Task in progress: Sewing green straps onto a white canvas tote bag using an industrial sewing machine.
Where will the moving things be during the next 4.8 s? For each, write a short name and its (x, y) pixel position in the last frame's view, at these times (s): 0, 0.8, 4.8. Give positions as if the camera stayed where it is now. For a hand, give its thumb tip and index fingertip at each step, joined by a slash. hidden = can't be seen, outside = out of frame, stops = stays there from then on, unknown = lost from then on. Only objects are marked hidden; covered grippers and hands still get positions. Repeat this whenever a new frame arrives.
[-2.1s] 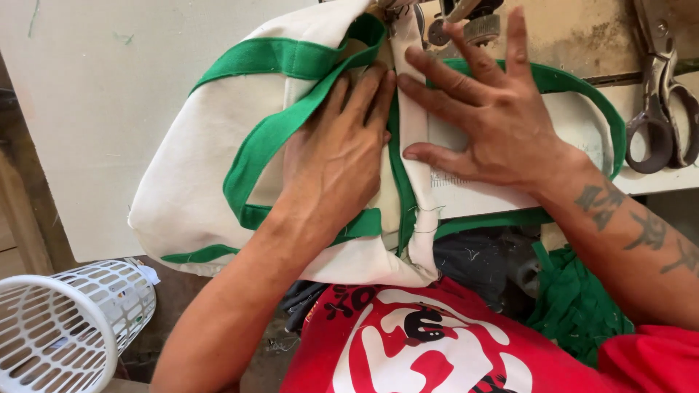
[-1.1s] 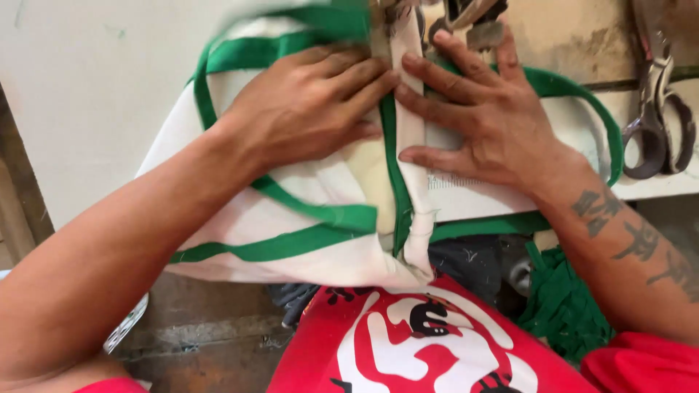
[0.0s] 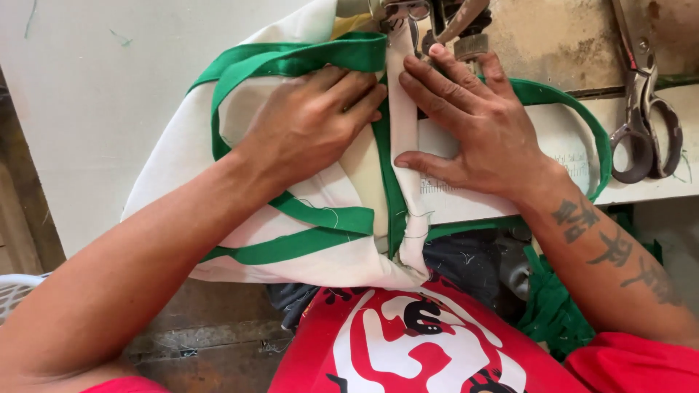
white canvas tote bag with green straps: (286, 162) (283, 165) (280, 175)
left hand: (374, 105)/(382, 89) (383, 118)/(381, 80) (394, 288)/(379, 304)
right hand: (398, 161)/(401, 80) (398, 161)/(387, 106) (612, 31)/(605, 15)

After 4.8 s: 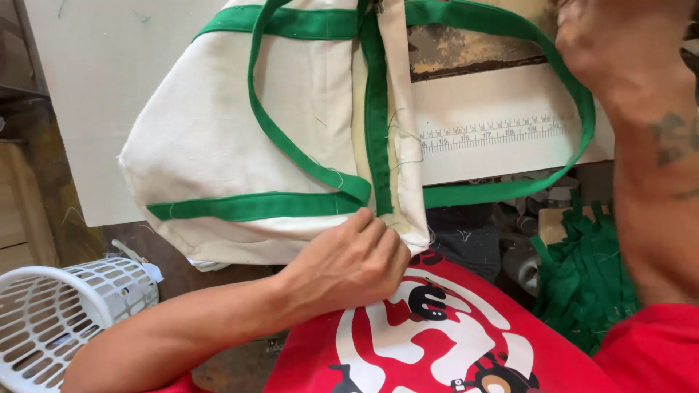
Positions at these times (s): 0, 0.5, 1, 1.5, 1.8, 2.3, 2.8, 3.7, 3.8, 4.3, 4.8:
white canvas tote bag with green straps: (284, 131) (294, 137) (287, 136) (290, 138) (294, 140) (287, 135) (282, 133) (282, 117) (281, 114) (277, 111) (271, 130)
left hand: (392, 239)/(379, 257) (400, 135)/(392, 122) (389, 161)/(392, 131) (396, 144)/(402, 95) (400, 144)/(408, 92) (392, 124)/(401, 79) (385, 123)/(379, 80) (374, 113)/(389, 60) (373, 106)/(388, 54) (373, 96)/(374, 30) (395, 229)/(403, 212)
right hand: outside (421, 181)/(440, 177) (413, 196)/(419, 198) (417, 243)/(435, 241) (416, 243)/(436, 263) (396, 147)/(388, 71) (394, 150)/(387, 72) (394, 130)/(381, 56) (394, 121)/(380, 49) (389, 96)/(381, 19) (402, 192)/(433, 179)

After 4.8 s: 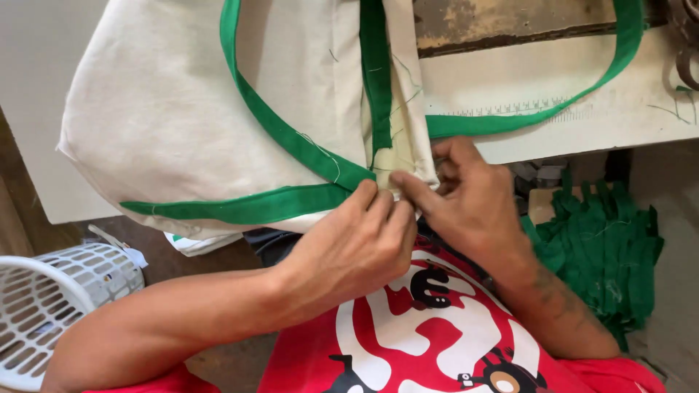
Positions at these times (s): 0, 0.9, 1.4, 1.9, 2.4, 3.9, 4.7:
white canvas tote bag with green straps: (251, 109) (253, 104) (249, 102) (251, 99) (252, 99) (248, 90) (231, 58)
left hand: (393, 220)/(401, 201) (347, 160)/(385, 129) (390, 125)/(389, 98) (390, 126)/(379, 42) (385, 115)/(379, 87) (395, 126)/(387, 61) (384, 78)/(383, 10)
right hand: (398, 178)/(432, 164) (409, 185)/(410, 179) (403, 187)/(406, 174) (433, 106)/(446, 63) (413, 111)/(404, 49) (414, 128)/(442, 139) (387, 81)/(380, 4)

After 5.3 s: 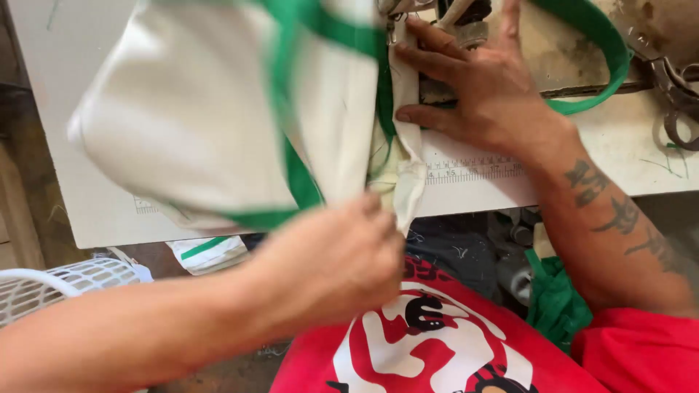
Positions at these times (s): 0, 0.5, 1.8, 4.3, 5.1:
white canvas tote bag with green straps: (257, 109) (268, 106) (258, 92) (264, 88) (258, 89)
left hand: (380, 265)/(368, 263) (422, 144)/(402, 128) (373, 145)/(391, 125) (351, 76)/(341, 85) (354, 83)/(348, 86)
right hand: (400, 113)/(396, 47) (426, 169)/(432, 177) (405, 176)/(413, 168) (590, 27)/outside unknown

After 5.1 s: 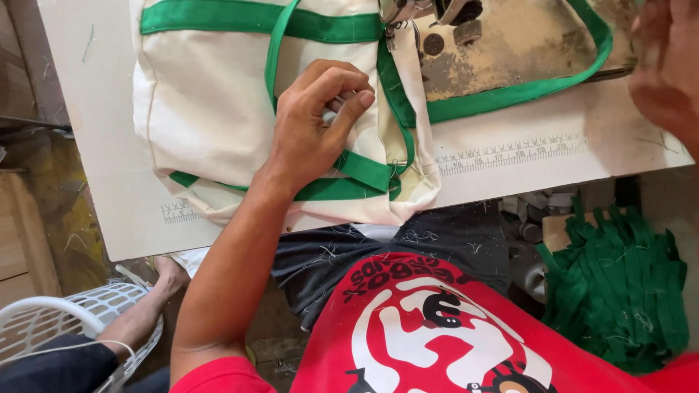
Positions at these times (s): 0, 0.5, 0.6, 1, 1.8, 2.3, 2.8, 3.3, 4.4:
large metal scissors: hidden (561, 84) (571, 98) (694, 89) (661, 88) stops
left hand: (368, 93)/(363, 95) (377, 102)/(373, 102) (385, 120)/(378, 118) (426, 166)/(409, 134) (407, 184)/(405, 133) (412, 183)/(403, 131) (417, 183)/(412, 127) (405, 186)/(406, 129) (404, 156)/(393, 132)

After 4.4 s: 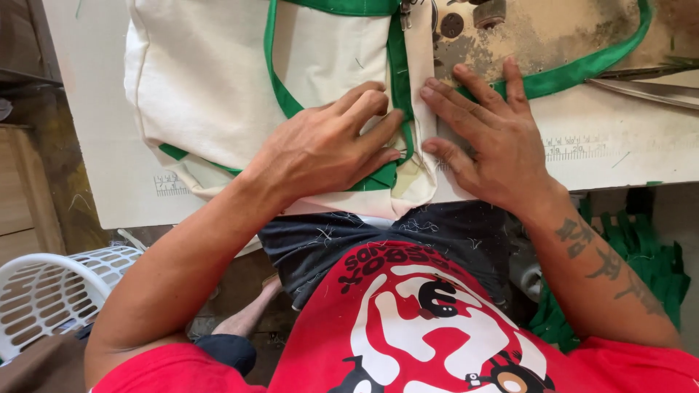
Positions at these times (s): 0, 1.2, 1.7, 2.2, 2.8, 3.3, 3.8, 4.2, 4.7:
white canvas tote bag with green straps: (278, 93) (281, 91) (279, 97) (280, 94) (273, 92) (265, 64) (262, 42) (260, 39) (261, 35)
left hand: (402, 147)/(392, 120) (401, 154)/(400, 128) (400, 158)/(407, 121) (408, 146)/(403, 109) (390, 141)/(407, 116) (386, 104)/(405, 78) (386, 78)/(404, 50) (388, 69)/(400, 44) (389, 71)/(402, 43)
right hand: (425, 139)/(425, 90) (418, 146)/(414, 110) (416, 146)/(416, 106) (417, 149)/(415, 107) (417, 149)/(411, 105) (417, 112)/(409, 69) (416, 80)/(404, 38) (417, 74)/(406, 44) (410, 87)/(402, 70)

